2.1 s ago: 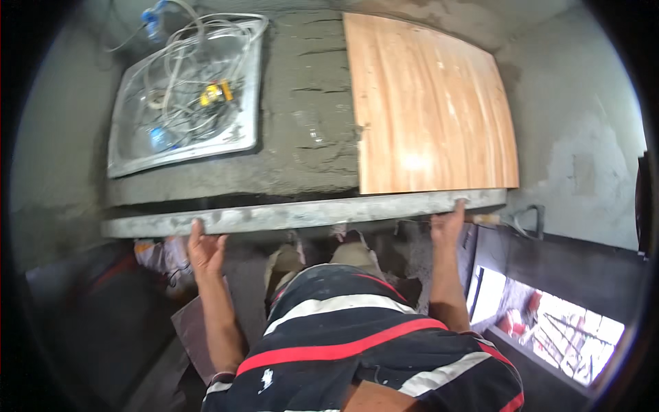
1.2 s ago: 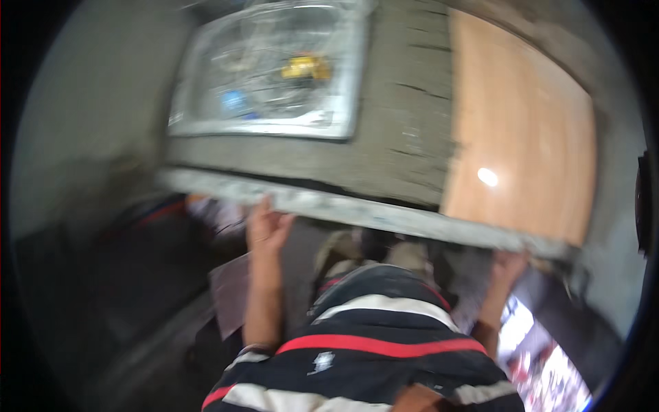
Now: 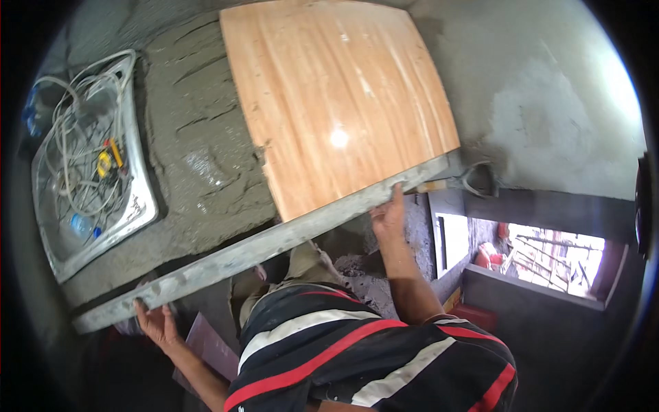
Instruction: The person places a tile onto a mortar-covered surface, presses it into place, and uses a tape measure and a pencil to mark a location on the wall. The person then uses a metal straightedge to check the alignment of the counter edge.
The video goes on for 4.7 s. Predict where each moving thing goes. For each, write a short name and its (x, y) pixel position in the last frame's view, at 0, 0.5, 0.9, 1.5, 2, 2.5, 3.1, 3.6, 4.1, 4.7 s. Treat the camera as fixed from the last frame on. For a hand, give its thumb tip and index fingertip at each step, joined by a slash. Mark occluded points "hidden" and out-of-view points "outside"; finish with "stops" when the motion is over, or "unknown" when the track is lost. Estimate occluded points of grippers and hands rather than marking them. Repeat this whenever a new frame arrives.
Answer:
long metal straightedge: (266, 245) (242, 254) (220, 261) (264, 243) (268, 251) (181, 306) hidden (102, 404) (89, 388) (122, 367)
left hand: (137, 301)/(141, 287) (139, 303)/(143, 294) (145, 301)/(142, 290) (133, 304)/(134, 291) (133, 305)/(135, 293) (125, 338)/(123, 321) (100, 358)/(107, 349) (106, 325)/(114, 325) (103, 327)/(108, 326) (138, 340)/(136, 334)
right hand: (400, 183)/(387, 181) (394, 186)/(384, 186) (401, 176)/(389, 173) (396, 183)/(385, 180) (394, 189)/(382, 185) (360, 204)/(346, 208) (346, 239)/(345, 247) (346, 242)/(345, 248) (345, 238)/(346, 245) (406, 187)/(394, 192)

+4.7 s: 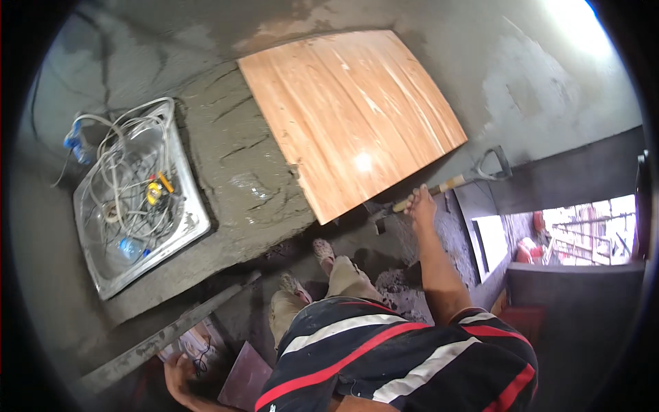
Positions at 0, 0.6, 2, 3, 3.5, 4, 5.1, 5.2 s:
long metal straightedge: (173, 332) (173, 332) (173, 332) (173, 332) (173, 332) (155, 351) (242, 335) (257, 331)
left hand: (182, 360)/(180, 356) (242, 79)/(235, 73) (244, 68)/(235, 59) (340, 165)/(315, 140) (285, 230)/(255, 211) (143, 346)/(147, 352) (157, 374)/(159, 360) (159, 374)/(159, 360)
right hand: (419, 186)/(410, 193) (437, 159)/(435, 160) (431, 151)/(441, 150) (443, 153)/(444, 152) (421, 136)/(415, 130) (306, 247)/(303, 241) (350, 247)/(347, 266) (355, 243)/(350, 264)

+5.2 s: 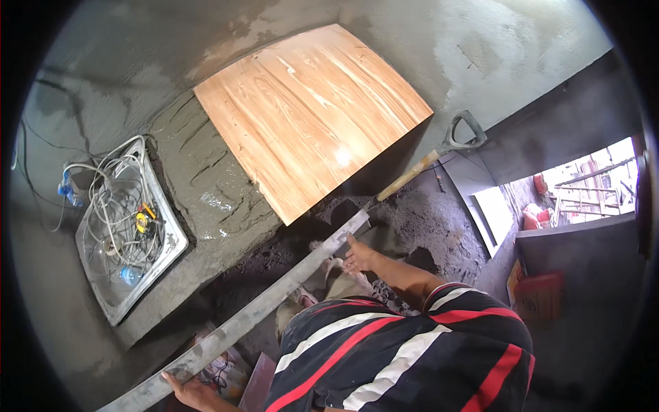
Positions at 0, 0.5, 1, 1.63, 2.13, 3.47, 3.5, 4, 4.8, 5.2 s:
long metal straightedge: (239, 324) (268, 295) (254, 297) (293, 264) (284, 256) (249, 279) (250, 279) (279, 256) (251, 279) (278, 260)
left hand: (163, 372)/(166, 361) (168, 360)/(171, 347) (188, 336)/(191, 331) (182, 330)/(185, 323) (178, 328)/(181, 321) (182, 321)/(183, 316) (182, 320)/(184, 315) (180, 329)/(181, 321) (179, 327)/(180, 322) (173, 335)/(177, 329)
right hand: (346, 236)/(347, 257) (373, 206)/(363, 209) (386, 190)/(373, 190) (387, 187)/(379, 188) (377, 175)/(370, 175) (382, 168)/(374, 169) (383, 168)/(374, 169) (376, 169)/(368, 169) (383, 166)/(375, 167) (375, 170)/(367, 170)

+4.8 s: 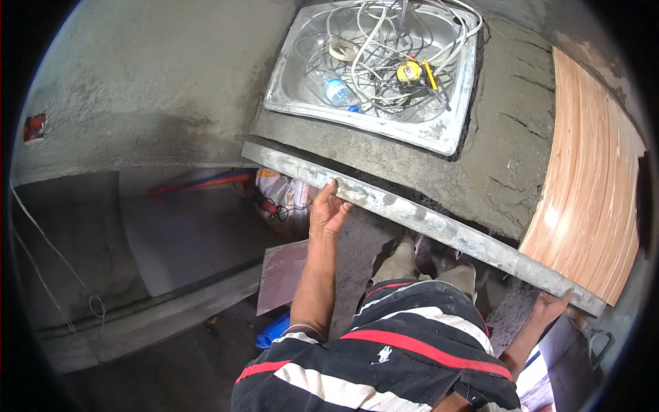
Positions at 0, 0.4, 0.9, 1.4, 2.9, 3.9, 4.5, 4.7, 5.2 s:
long metal straightedge: (430, 224) (472, 244) (485, 249) (476, 246) (319, 227) (254, 170) (265, 168) (269, 164) (281, 175)
left hand: (329, 183)/(333, 178) (312, 179)/(321, 177) (310, 177)/(320, 172) (311, 180)/(322, 175) (241, 241)/(236, 209) (244, 162)/(258, 162) (252, 155)/(257, 155) (253, 154)/(260, 154) (249, 160)/(254, 158)
right hand: (572, 287)/(567, 277) (571, 289)/(567, 277) (567, 287)/(565, 277) (566, 286)/(564, 277) (496, 276)/(477, 274) (480, 284)/(479, 286) (473, 288)/(470, 297) (479, 283)/(477, 288) (488, 295)/(485, 301)

